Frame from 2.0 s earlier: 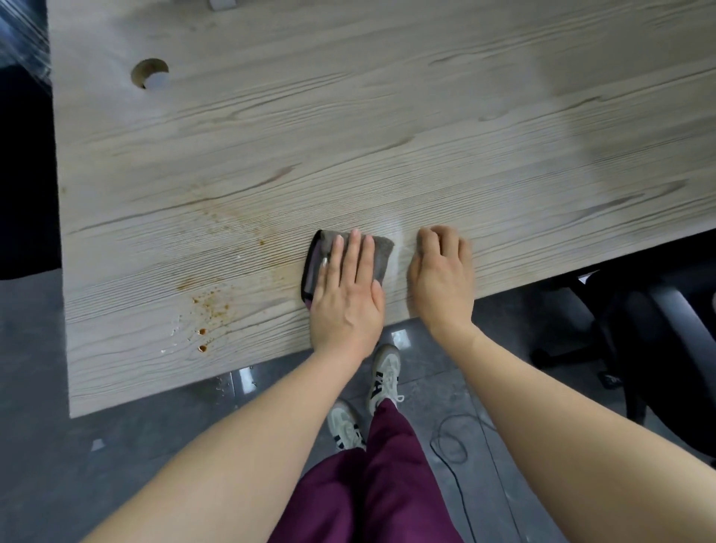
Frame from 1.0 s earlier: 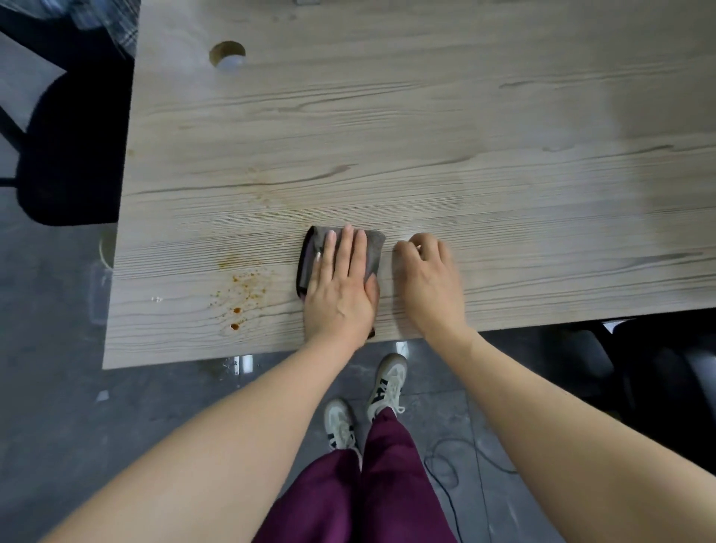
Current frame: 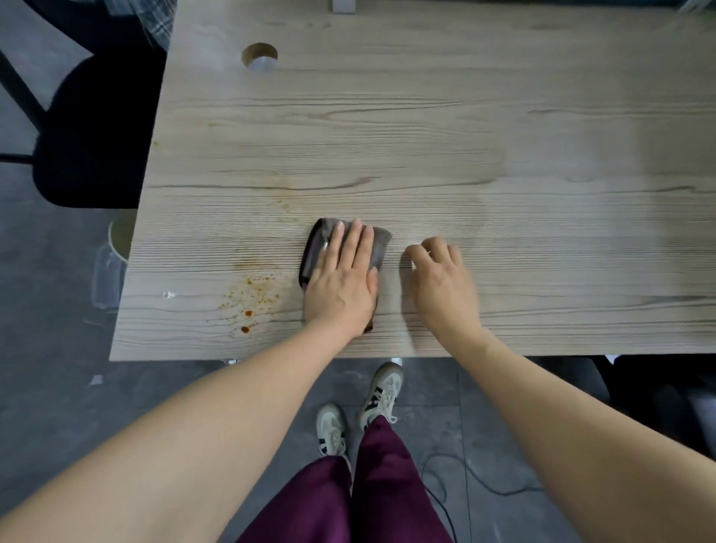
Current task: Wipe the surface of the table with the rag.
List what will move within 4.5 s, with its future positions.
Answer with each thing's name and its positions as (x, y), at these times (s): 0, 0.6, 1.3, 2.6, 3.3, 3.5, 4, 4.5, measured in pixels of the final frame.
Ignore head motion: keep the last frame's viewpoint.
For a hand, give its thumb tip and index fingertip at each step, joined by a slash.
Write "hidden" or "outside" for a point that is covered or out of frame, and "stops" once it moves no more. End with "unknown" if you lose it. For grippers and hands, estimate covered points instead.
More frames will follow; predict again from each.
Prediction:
gray rag with black trim: (343, 266) (327, 224) (298, 193) (289, 201) (269, 167) (250, 143) (178, 140) (168, 129)
left hand: (370, 263)/(361, 220) (350, 218)/(343, 179) (322, 189)/(308, 150) (309, 202)/(302, 161) (292, 163)/(276, 126) (269, 134)/(254, 101) (194, 130)/(175, 98) (182, 115)/(162, 85)
right hand: (420, 272)/(414, 261) (400, 228)/(393, 220) (386, 199)/(376, 192) (359, 195)/(356, 187) (342, 174)/(335, 172) (333, 169)/(326, 165) (273, 155)/(267, 150) (274, 153)/(264, 146)

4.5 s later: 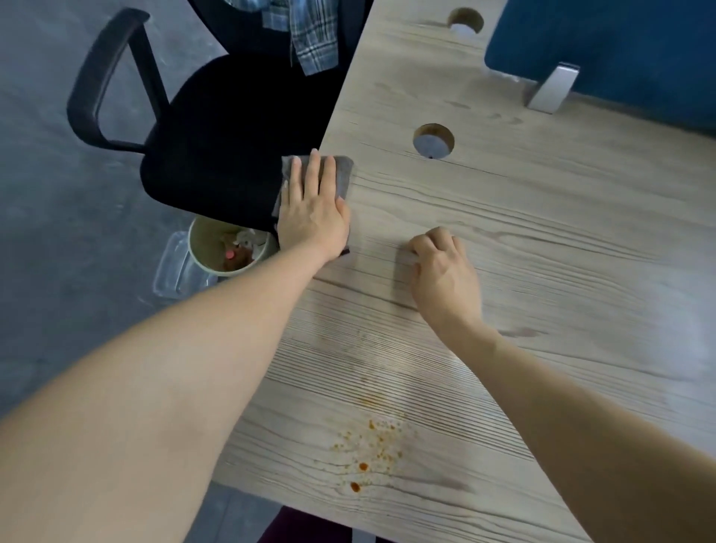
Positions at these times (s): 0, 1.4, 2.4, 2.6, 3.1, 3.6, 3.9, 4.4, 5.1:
gray rag with black trim: (314, 199) (381, 306) (292, 287) (314, 339) (353, 342) (393, 368) (391, 324) (425, 370) (455, 409)
left hand: (335, 190)/(322, 151) (411, 311)/(408, 262) (316, 279)/(303, 238) (343, 343)/(340, 295) (384, 340)/(374, 293) (425, 372)/(421, 320) (421, 326)/(417, 279) (452, 380)/(465, 332) (488, 419)/(495, 368)
right hand: (427, 264)/(415, 250) (460, 308)/(451, 294) (444, 338)/(433, 318) (446, 346)/(435, 325) (473, 362)/(468, 348) (513, 405)/(505, 383) (517, 414)/(515, 395) (539, 438)/(539, 417) (565, 480)/(562, 454)

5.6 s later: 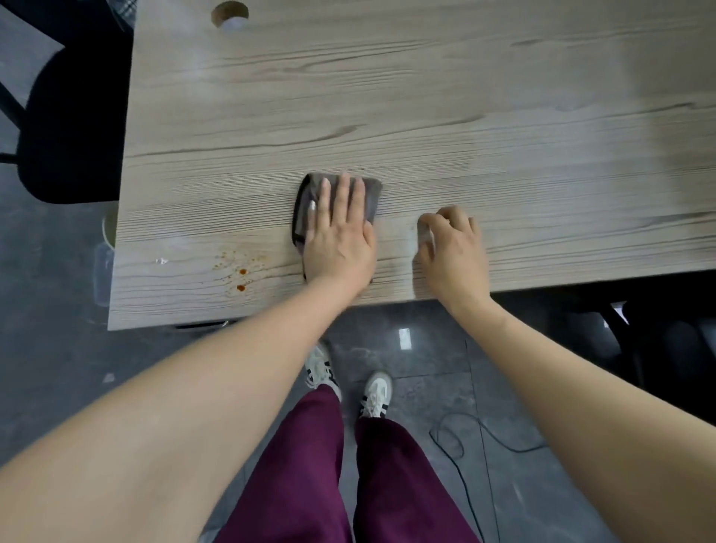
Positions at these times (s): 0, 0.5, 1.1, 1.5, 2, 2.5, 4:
gray rag with black trim: (337, 221) (333, 256) (268, 253) (240, 237) (215, 252) (166, 260) (157, 255)
left hand: (366, 219)/(354, 174) (356, 258)/(356, 212) (292, 254)/(282, 208) (267, 234)/(252, 190) (244, 249)/(226, 204) (190, 253)/(169, 211) (183, 244)/(156, 205)
right hand: (430, 239)/(424, 225) (395, 260)/(391, 249) (340, 263)/(339, 247) (340, 260)/(341, 240) (342, 262)/(341, 243) (278, 263)/(272, 238) (275, 264)/(268, 236)

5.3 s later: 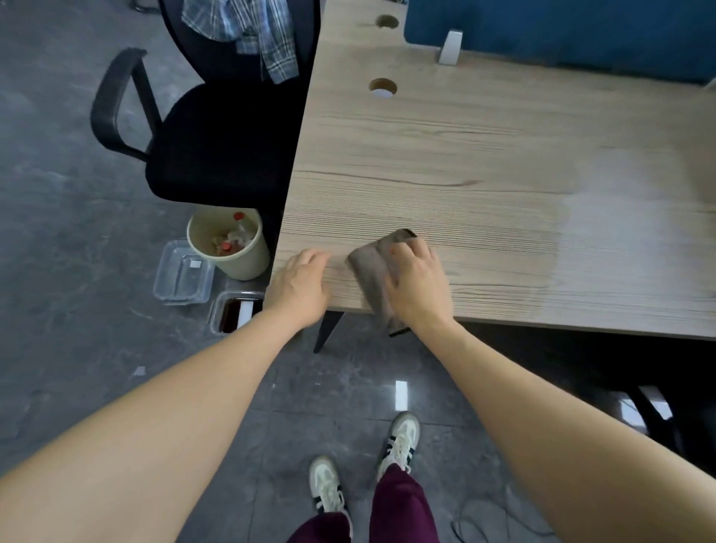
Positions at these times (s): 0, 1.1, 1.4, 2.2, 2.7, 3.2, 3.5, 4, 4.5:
gray rag with black trim: (387, 277) (362, 275) (327, 247) (320, 193) (297, 282) (398, 297) (333, 288) (402, 298) (414, 294)
left hand: (322, 279)/(327, 246) (293, 274)/(300, 246) (265, 278)/(274, 260) (266, 265)/(280, 257) (235, 291)/(247, 283) (275, 299)/(289, 272) (274, 300)/(287, 281) (280, 304)/(289, 283) (333, 294)/(330, 260)
right hand: (388, 267)/(390, 244) (339, 280)/(349, 241) (305, 254)/(305, 218) (301, 201)/(297, 173) (278, 304)/(263, 269) (381, 313)/(373, 272) (320, 302)/(299, 262) (385, 311)/(375, 271) (400, 314)/(388, 270)

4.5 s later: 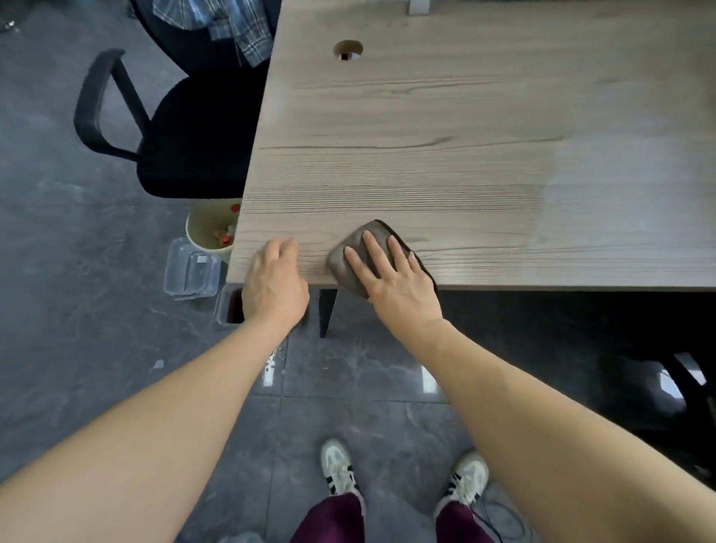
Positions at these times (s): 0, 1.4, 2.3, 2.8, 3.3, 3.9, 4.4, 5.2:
gray rag with black trim: (379, 264) (673, 269) outside (711, 270) outside outside outside outside
left hand: (294, 270)/(290, 235) (503, 271)/(517, 243) (616, 257)/(618, 238) (691, 241)/(685, 226) outside outside outside outside
right hand: (367, 286)/(349, 241) (674, 288)/(660, 244) (714, 291)/(714, 236) outside/(708, 261) outside outside outside outside

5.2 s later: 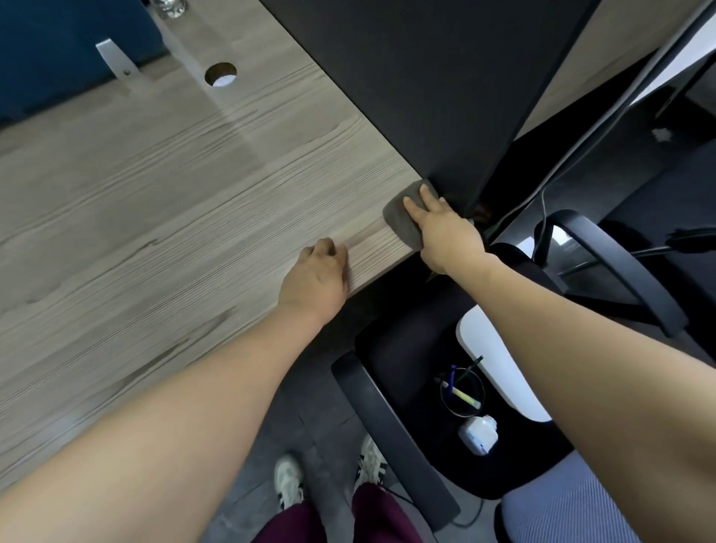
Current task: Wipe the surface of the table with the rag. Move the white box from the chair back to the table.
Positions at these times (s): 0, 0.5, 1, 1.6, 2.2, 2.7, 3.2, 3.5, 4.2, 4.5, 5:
gray rag with black trim: (421, 218) (359, 253) (233, 289) (245, 286) stops
white box: (510, 364) (510, 364) (510, 364) (510, 364) (510, 364) (518, 349) (547, 344) (571, 345) (333, 209) (227, 111) (209, 46)
left hand: (342, 267)/(339, 250) (293, 277)/(302, 263) (166, 280)/(185, 262) (406, 291)/(424, 278) (524, 322)/(521, 303) (491, 323)/(474, 306) (506, 316)/(493, 298) (509, 312)/(492, 289) (230, 192)/(223, 172) (129, 115)/(119, 110) (143, 79)/(135, 81)
right hand: (437, 247)/(410, 191) (365, 278)/(346, 231) (239, 299)/(216, 260) (470, 326)/(477, 298) (585, 403)/(600, 397) (538, 398)/(551, 403) (575, 410)/(586, 400) (614, 435)/(631, 413) (414, 292)/(436, 265) (312, 143)/(333, 134) (280, 54)/(298, 35)

